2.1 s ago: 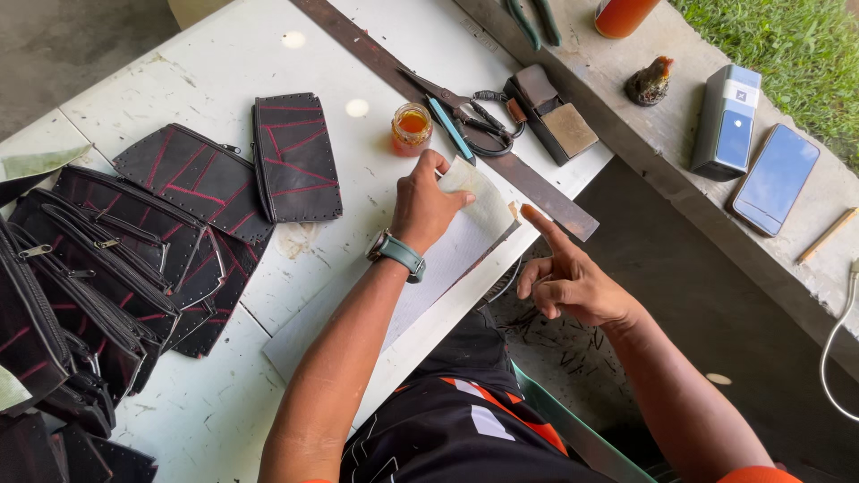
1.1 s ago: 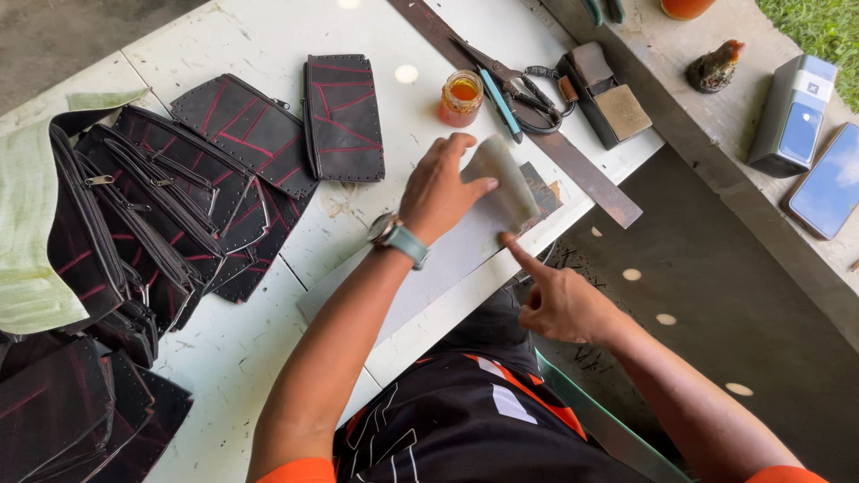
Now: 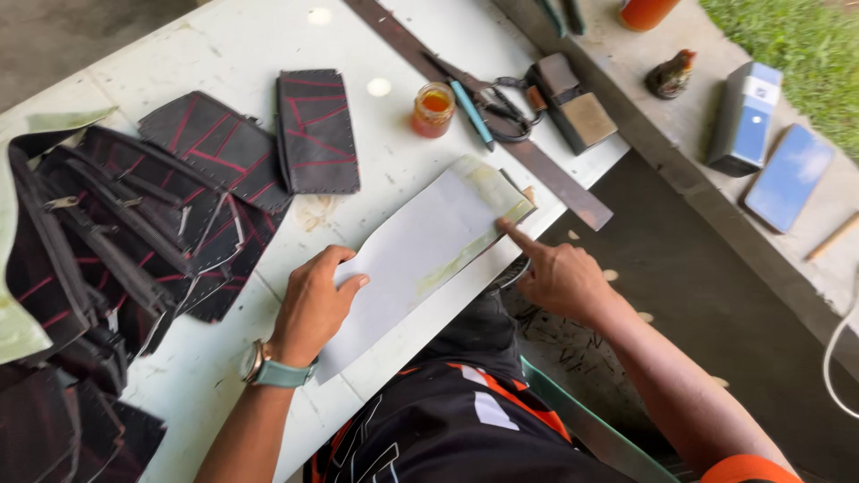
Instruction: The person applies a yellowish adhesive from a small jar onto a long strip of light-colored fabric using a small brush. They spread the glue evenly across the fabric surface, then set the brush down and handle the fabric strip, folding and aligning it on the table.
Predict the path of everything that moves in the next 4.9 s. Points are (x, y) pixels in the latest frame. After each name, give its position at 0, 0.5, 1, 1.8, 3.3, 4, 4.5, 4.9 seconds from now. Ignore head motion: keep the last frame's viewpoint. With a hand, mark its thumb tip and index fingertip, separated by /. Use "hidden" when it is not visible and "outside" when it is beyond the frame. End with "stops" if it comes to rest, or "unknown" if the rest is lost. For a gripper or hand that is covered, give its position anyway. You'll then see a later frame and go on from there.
left hand: (365, 277)/(351, 254) (363, 271)/(364, 252) (364, 287)/(363, 246) (351, 308)/(358, 266) (357, 317)/(366, 269) (354, 313)/(364, 270) (356, 314)/(365, 275) (359, 313)/(371, 275)
right hand: (531, 280)/(500, 215) (519, 147)/(484, 117) (474, 90)/(441, 92) (491, 336)/(469, 249) (544, 259)/(523, 190) (531, 241)/(497, 191) (522, 230)/(505, 176) (540, 256)/(500, 214)

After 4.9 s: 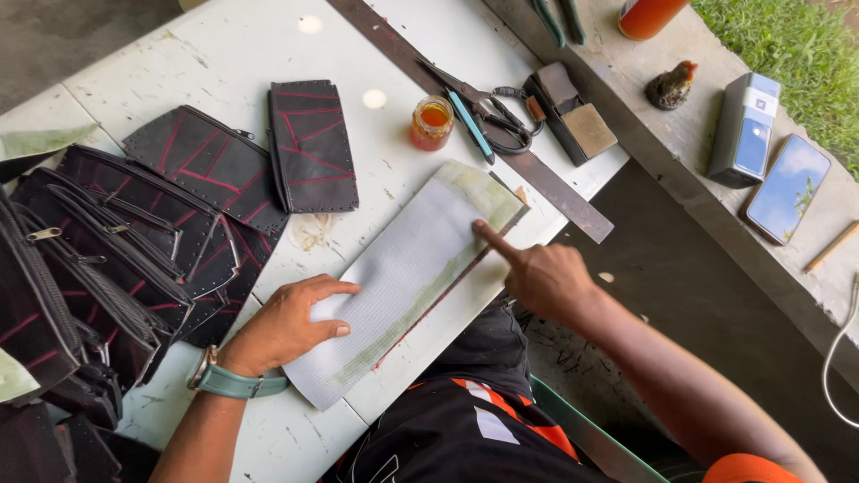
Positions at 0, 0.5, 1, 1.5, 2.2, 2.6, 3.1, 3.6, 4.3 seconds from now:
right hand: (528, 265)/(487, 222) (451, 113)/(420, 108) (485, 135)/(446, 127) (507, 282)/(484, 207) (467, 349)/(421, 279) (519, 297)/(484, 231) (489, 320)/(461, 244) (520, 285)/(491, 229) (487, 273)/(475, 239)

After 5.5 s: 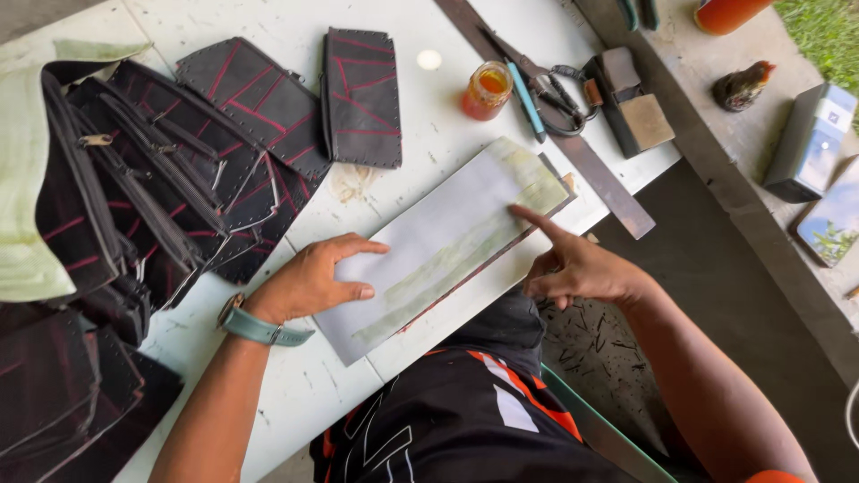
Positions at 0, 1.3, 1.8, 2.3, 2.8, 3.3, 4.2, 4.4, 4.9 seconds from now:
left hand: (371, 298)/(387, 251) (373, 310)/(390, 262) (375, 305)/(391, 258) (372, 295)/(386, 251) (368, 293)/(384, 254) (357, 264)/(376, 249) (364, 286)/(380, 255) (368, 289)/(386, 255) (363, 283)/(378, 249)
right hand: (537, 294)/(516, 214) (540, 271)/(531, 198) (559, 110)/(519, 89) (533, 72)/(494, 69) (553, 258)/(532, 174) (436, 359)/(389, 268) (532, 263)/(522, 182) (542, 250)/(524, 174) (443, 346)/(379, 279)

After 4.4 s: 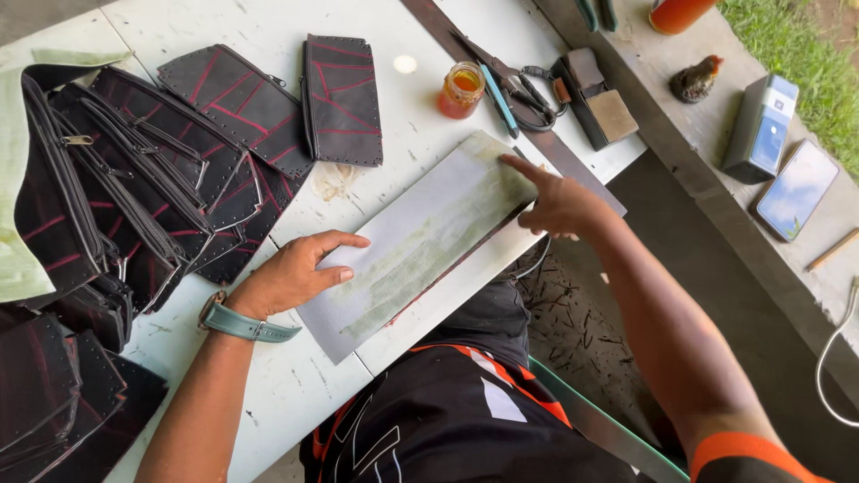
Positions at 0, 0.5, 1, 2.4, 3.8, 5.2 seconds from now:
left hand: (353, 276)/(368, 244) (347, 271)/(361, 239) (344, 273)/(359, 239) (340, 260)/(357, 232) (337, 254)/(355, 223) (337, 265)/(353, 235)
right hand: (516, 235)/(495, 166) (426, 328)/(362, 266) (495, 252)/(451, 197) (506, 89)/(469, 82) (419, 339)/(353, 282) (480, 256)/(443, 204)

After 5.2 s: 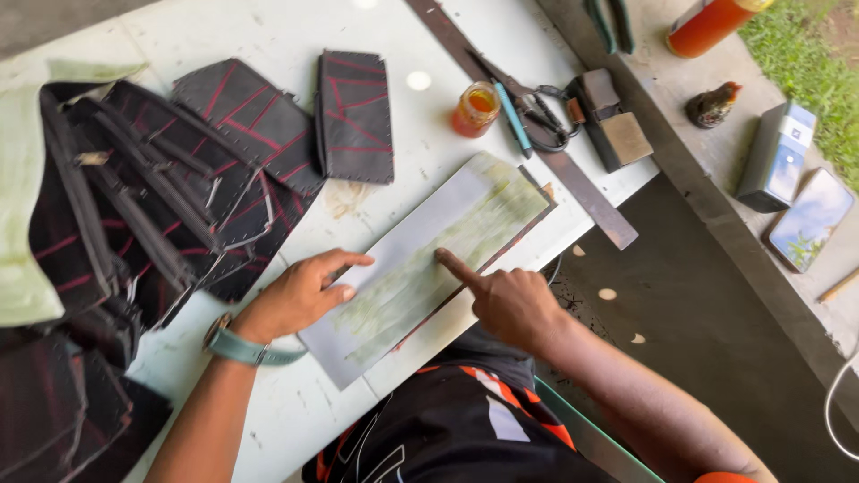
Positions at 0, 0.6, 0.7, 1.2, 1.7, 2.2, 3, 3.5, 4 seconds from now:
long light gray fabric strip: (420, 268) (417, 268) (417, 263) (414, 263) (420, 278) (425, 281) (431, 283) (425, 280) (423, 272)
left hand: (350, 294)/(366, 262) (349, 294)/(364, 263) (350, 292)/(366, 261) (346, 288)/(360, 258) (345, 292)/(360, 266) (345, 292)/(360, 274) (351, 299)/(366, 272) (345, 299)/(346, 263) (347, 302)/(343, 272)
right hand: (494, 283)/(458, 230) (523, 162)/(507, 146) (499, 130)/(492, 108) (500, 118)/(486, 115) (521, 280)/(499, 209) (510, 331)/(470, 271) (460, 352)/(413, 299) (544, 251)/(574, 197) (538, 180)/(560, 158)

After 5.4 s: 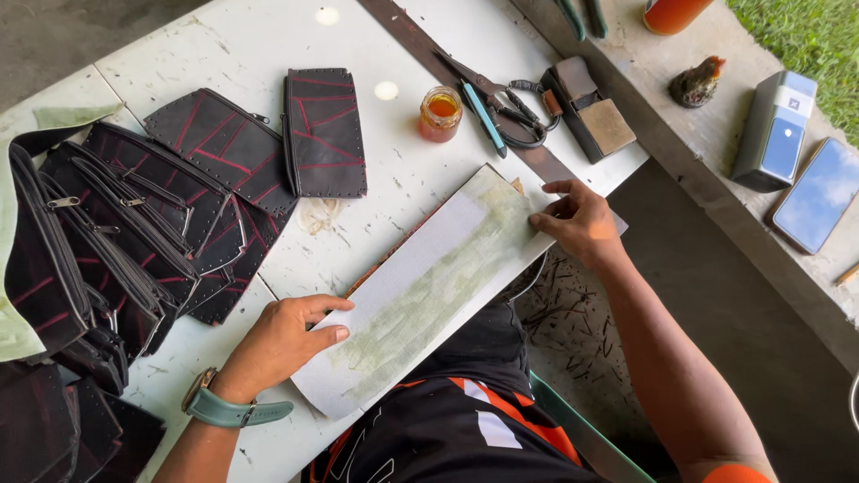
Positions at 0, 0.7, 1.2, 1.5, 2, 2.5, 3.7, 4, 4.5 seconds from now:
left hand: (346, 333)/(349, 305) (342, 341)/(346, 316) (348, 335)/(350, 317) (339, 344)/(327, 310) (452, 230)/(476, 211) (455, 234)/(469, 211) (464, 238)/(436, 188) (464, 242)/(439, 188) (464, 240)/(443, 190)
right hand: (532, 218)/(545, 189) (520, 215)/(493, 188) (474, 118)/(436, 114) (487, 117)/(444, 116) (540, 191)/(494, 183) (551, 220)/(530, 192) (518, 266)/(491, 196) (508, 258)/(473, 191) (539, 235)/(497, 183)

